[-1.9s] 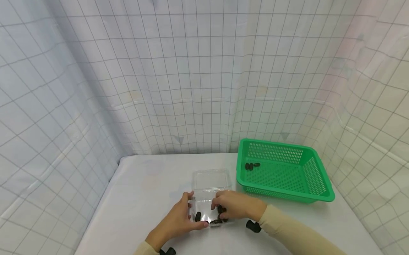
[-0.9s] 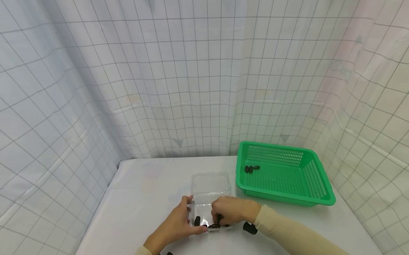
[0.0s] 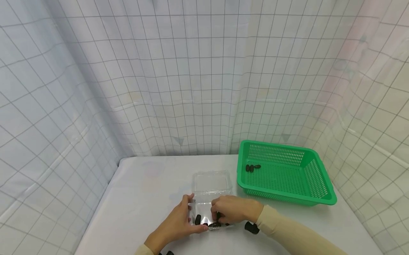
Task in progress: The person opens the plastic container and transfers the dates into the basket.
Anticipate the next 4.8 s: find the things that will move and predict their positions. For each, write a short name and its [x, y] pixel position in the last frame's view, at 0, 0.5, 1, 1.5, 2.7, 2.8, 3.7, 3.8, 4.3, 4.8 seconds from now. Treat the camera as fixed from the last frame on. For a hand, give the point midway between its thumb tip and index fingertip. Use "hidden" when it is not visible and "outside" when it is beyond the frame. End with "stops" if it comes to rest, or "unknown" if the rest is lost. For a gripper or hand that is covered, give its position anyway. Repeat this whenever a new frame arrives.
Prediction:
dark brown date: [219, 215] [220, 213] [221, 210] [222, 206] [231, 185] [234, 181] [252, 167] [252, 167] [255, 167] [254, 173]
right hand: [212, 221] [212, 219] [211, 216] [211, 212] [223, 186] [226, 184] [243, 167] [244, 168] [246, 167] [247, 167]

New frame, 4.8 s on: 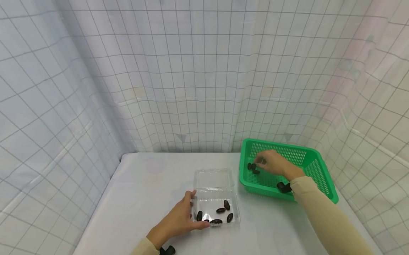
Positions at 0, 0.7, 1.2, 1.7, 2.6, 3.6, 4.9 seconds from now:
dark brown date: [220, 210] [220, 210] [220, 210] [220, 210] [220, 210] [219, 209] [220, 198]
right hand: [249, 165] [240, 169] [231, 175] [220, 187] [211, 206] [212, 213] [213, 199]

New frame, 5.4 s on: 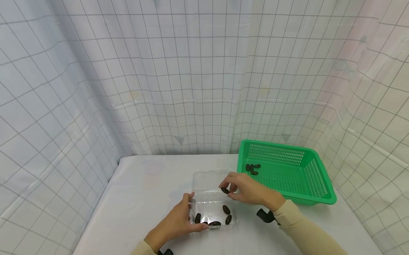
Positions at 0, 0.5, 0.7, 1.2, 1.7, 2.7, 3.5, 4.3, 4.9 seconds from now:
dark brown date: [225, 191] [238, 176] [244, 169] [253, 165] [256, 163] hidden hidden [264, 169] [264, 169]
right hand: [218, 192] [231, 177] [237, 171] [245, 166] [247, 164] [251, 164] [236, 173] [219, 192] [210, 212]

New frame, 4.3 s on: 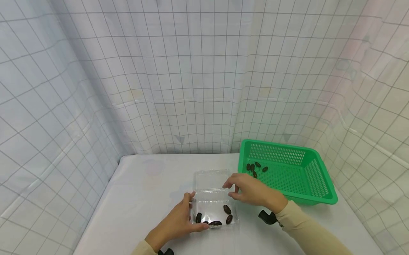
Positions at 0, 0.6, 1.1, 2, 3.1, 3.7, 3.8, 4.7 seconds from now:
dark brown date: [215, 223] [215, 223] [215, 223] [214, 223] [215, 220] [216, 209] [217, 207] [238, 171]
right hand: [220, 192] [211, 211] [209, 221] [208, 224] [210, 220] [211, 208] [212, 206] [232, 173]

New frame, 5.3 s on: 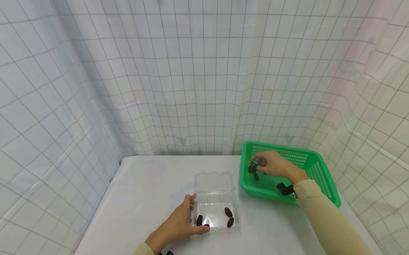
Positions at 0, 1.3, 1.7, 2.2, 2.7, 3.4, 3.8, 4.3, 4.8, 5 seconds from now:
dark brown date: [254, 164] [274, 187] stops
dark brown date: [199, 220] [199, 220] [199, 220] [199, 220] [199, 220] [203, 224] [208, 223] [207, 218] [214, 207] [217, 202]
right hand: [246, 165] [238, 169] [226, 182] [210, 204] [198, 219] [198, 225] [202, 224] [200, 219] [207, 208] [210, 204]

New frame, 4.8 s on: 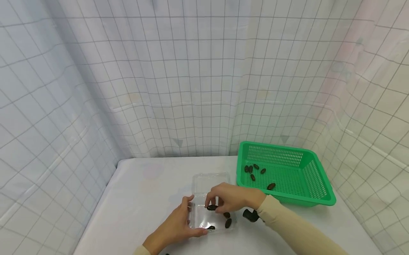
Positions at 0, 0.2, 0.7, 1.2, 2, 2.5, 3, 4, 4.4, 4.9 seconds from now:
dark brown date: [212, 208] [215, 203] [223, 191] [232, 180] [248, 167] [253, 165] [256, 166] hidden hidden [255, 171]
right hand: [205, 209] [208, 205] [216, 194] [226, 181] [240, 168] [246, 165] [248, 166] [229, 174] [219, 187] [215, 206]

